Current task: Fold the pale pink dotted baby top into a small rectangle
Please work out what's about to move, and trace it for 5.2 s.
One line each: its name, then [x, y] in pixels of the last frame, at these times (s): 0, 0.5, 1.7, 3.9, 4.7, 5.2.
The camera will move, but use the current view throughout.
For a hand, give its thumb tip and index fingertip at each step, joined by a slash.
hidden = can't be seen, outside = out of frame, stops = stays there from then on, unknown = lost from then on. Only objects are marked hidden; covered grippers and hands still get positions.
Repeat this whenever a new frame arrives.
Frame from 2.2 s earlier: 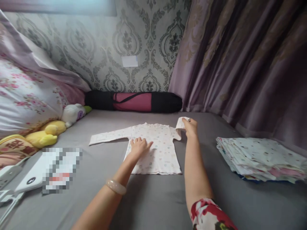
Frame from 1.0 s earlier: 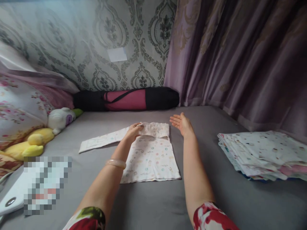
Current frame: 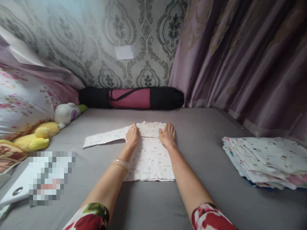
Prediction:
left hand: [136, 129]/[137, 128] [136, 143]/[138, 136] [136, 143]/[139, 141] [100, 139]/[95, 137] [99, 135]/[97, 135] [92, 131]/[91, 128]
right hand: [160, 129]/[168, 125] [162, 128]/[168, 124] [142, 136]/[144, 129] [150, 125]/[155, 121] [155, 126]/[158, 121] [123, 133]/[126, 127]

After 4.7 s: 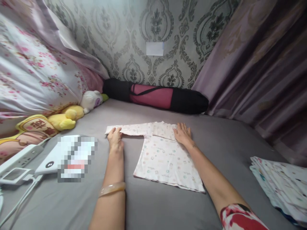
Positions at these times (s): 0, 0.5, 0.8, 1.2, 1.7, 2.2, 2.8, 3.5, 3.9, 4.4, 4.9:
left hand: [121, 127]/[118, 126] [118, 122]/[117, 119] [126, 121]/[125, 115] [154, 130]/[155, 125] [147, 135]/[146, 122] [147, 140]/[151, 132] [152, 136]/[155, 134] [150, 138]/[154, 138] [147, 139]/[153, 139] [141, 133]/[146, 132] [143, 134]/[148, 131]
right hand: [175, 129]/[177, 123] [142, 130]/[145, 124] [144, 129]/[144, 123] [165, 111]/[152, 119] [165, 125]/[163, 119] [179, 131]/[179, 124] [171, 134]/[172, 126] [160, 132]/[159, 125] [156, 134]/[156, 127] [146, 130]/[148, 124] [149, 129]/[150, 123]

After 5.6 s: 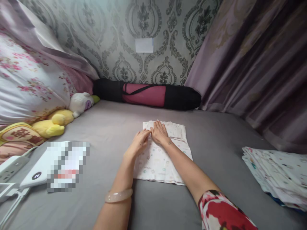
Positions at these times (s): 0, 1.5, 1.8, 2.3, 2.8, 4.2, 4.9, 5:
left hand: [147, 138]/[153, 133] [147, 142]/[152, 135] [149, 141]/[152, 134] [154, 142]/[152, 133] [166, 159]/[165, 150] [131, 179]/[137, 182] [135, 168]/[141, 169] [135, 168]/[141, 167]
right hand: [152, 128]/[155, 122] [173, 129]/[177, 125] [176, 130]/[180, 125] [176, 136]/[178, 128] [180, 162]/[177, 149] [202, 188]/[193, 187] [203, 187]/[191, 181] [200, 184]/[191, 179]

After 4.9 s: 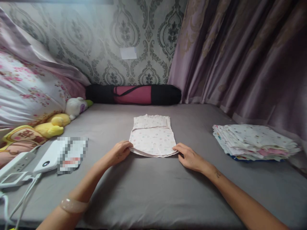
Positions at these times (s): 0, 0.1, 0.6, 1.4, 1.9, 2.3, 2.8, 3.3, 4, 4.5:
pale pink dotted baby top: [153, 135] [152, 135] [152, 135] [153, 141] [153, 133] [154, 130] stops
left hand: [128, 149]/[133, 150] [128, 148]/[132, 148] [129, 148]/[133, 145] [124, 156]/[131, 153] [133, 129]/[134, 131] [134, 124]/[137, 124] [135, 122]/[136, 124] [135, 122]/[134, 125] [148, 125]/[146, 121] [153, 130]/[152, 123]
right hand: [180, 154]/[172, 152] [179, 153]/[172, 152] [176, 145]/[171, 143] [186, 156]/[176, 156] [174, 127]/[173, 128] [172, 121]/[171, 122] [170, 121]/[171, 123] [171, 122]/[172, 123] [161, 123]/[160, 119] [155, 129]/[153, 123]

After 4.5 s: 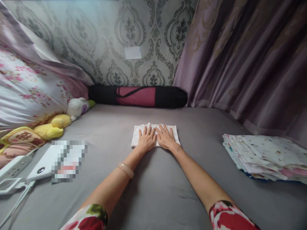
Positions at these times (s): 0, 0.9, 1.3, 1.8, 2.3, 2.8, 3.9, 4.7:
left hand: [156, 136]/[155, 129] [149, 131]/[150, 126] [152, 132]/[153, 125] [153, 135]/[154, 129] [152, 133]/[150, 128] [148, 132]/[144, 127] [143, 131]/[138, 126] [145, 132]/[141, 127]
right hand: [158, 136]/[156, 128] [151, 137]/[150, 129] [155, 134]/[154, 126] [156, 135]/[155, 128] unknown

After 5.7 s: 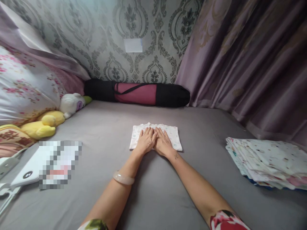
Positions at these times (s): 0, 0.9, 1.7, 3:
pale pink dotted baby top: [156, 138] [155, 138] [156, 137] [160, 129]
left hand: [155, 135]/[155, 131] [150, 133]/[147, 127] [139, 130]/[141, 126] [140, 120]/[141, 119]
right hand: [153, 140]/[154, 130] [156, 134]/[158, 126] [173, 129]/[169, 125] [184, 123]/[181, 121]

